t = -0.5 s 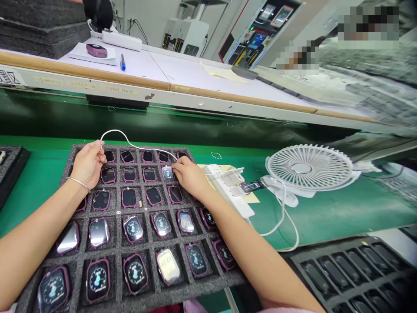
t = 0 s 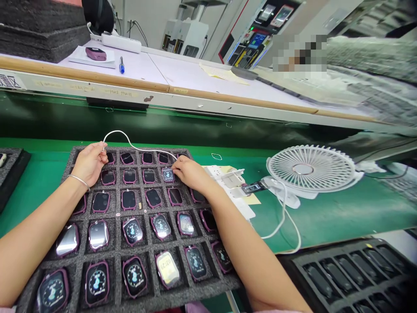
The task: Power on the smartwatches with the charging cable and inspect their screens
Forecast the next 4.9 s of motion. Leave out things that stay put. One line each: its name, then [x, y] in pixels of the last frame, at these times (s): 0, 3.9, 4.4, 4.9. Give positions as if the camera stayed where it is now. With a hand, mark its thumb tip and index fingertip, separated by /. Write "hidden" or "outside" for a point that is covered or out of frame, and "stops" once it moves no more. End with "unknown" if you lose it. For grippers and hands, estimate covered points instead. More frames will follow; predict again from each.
white charging cable: [137, 148] [254, 276] stops
foam tray of black smartwatches: [358, 280] outside outside outside
right hand: [174, 169]/[171, 173] outside/[221, 269] outside/[218, 305] [207, 312]/[195, 307]

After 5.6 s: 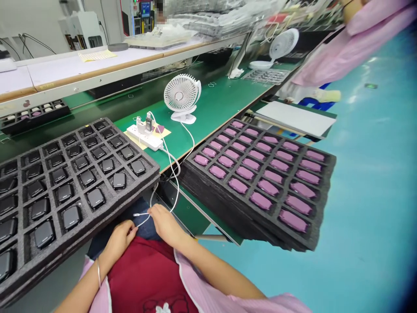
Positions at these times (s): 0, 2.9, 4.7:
white charging cable: [151, 207] [81, 148] [66, 138]
right hand: [152, 216]/[146, 218] [147, 132]/[142, 134] [91, 123]/[97, 129]

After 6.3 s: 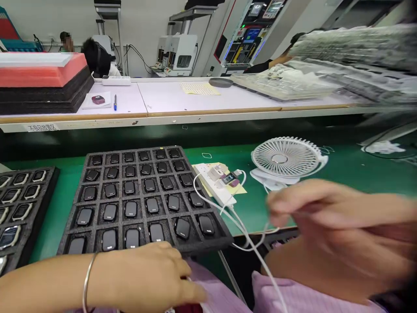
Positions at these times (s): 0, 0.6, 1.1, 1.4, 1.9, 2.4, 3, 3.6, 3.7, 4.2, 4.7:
white charging cable: [251, 242] [191, 250] [230, 228] [222, 177] stops
foam tray of black smartwatches: [138, 197] [134, 201] [128, 191] [128, 193] [134, 203] [134, 189] stops
left hand: [187, 309]/[201, 312] [120, 255]/[146, 258] [89, 227]/[96, 224] [95, 211]/[77, 215] [78, 190]/[78, 183] [88, 163]/[87, 155] [98, 159]/[96, 154] stops
right hand: [306, 223]/[297, 220] [193, 219]/[191, 218] [221, 211]/[212, 207] [170, 140]/[165, 152] [182, 182]/[173, 181] [144, 163]/[143, 158] [113, 157]/[112, 153] stops

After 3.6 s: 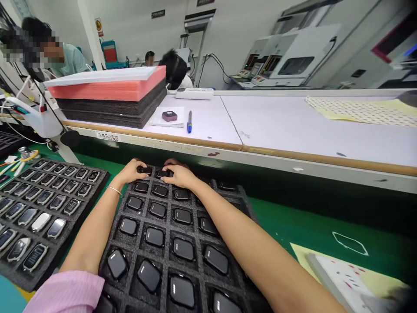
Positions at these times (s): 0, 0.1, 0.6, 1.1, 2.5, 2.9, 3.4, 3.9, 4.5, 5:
left hand: [147, 176]/[146, 169] [147, 176]/[147, 169] [147, 176]/[146, 169] [147, 176]/[146, 169] [147, 176]/[145, 169] [176, 176]/[175, 168] [182, 181]/[180, 174] [183, 181]/[181, 175] stops
right hand: [161, 179]/[162, 174] [161, 179]/[162, 174] [162, 178]/[163, 174] [162, 178]/[163, 174] [161, 179]/[161, 174] [198, 175]/[197, 169] [199, 183]/[200, 176] [201, 184]/[201, 177] [202, 185]/[202, 178] [204, 186]/[203, 179]

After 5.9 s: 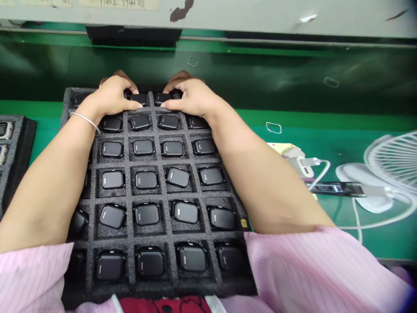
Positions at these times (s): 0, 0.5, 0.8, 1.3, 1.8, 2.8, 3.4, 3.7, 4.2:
left hand: [139, 106]/[136, 96] [103, 111]/[101, 99] [77, 135]/[77, 125] [81, 135]/[81, 123] [83, 134]/[80, 123] [81, 132]/[79, 122] [82, 134]/[80, 122] [91, 124]/[88, 113] [81, 133]/[84, 120]
right hand: [160, 106]/[161, 96] [179, 96]/[177, 87] [185, 101]/[180, 92] [183, 101]/[180, 91] [182, 101]/[180, 92] [182, 101]/[178, 91] [178, 104]/[180, 95] stops

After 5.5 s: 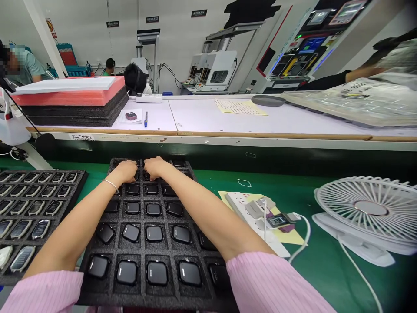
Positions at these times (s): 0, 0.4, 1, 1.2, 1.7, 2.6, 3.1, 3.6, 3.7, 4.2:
right hand: [152, 181]/[146, 173] [152, 181]/[147, 173] [152, 182]/[149, 174] [152, 182]/[149, 175] [152, 182]/[148, 175] [183, 176]/[178, 171] [185, 179]/[180, 173] stops

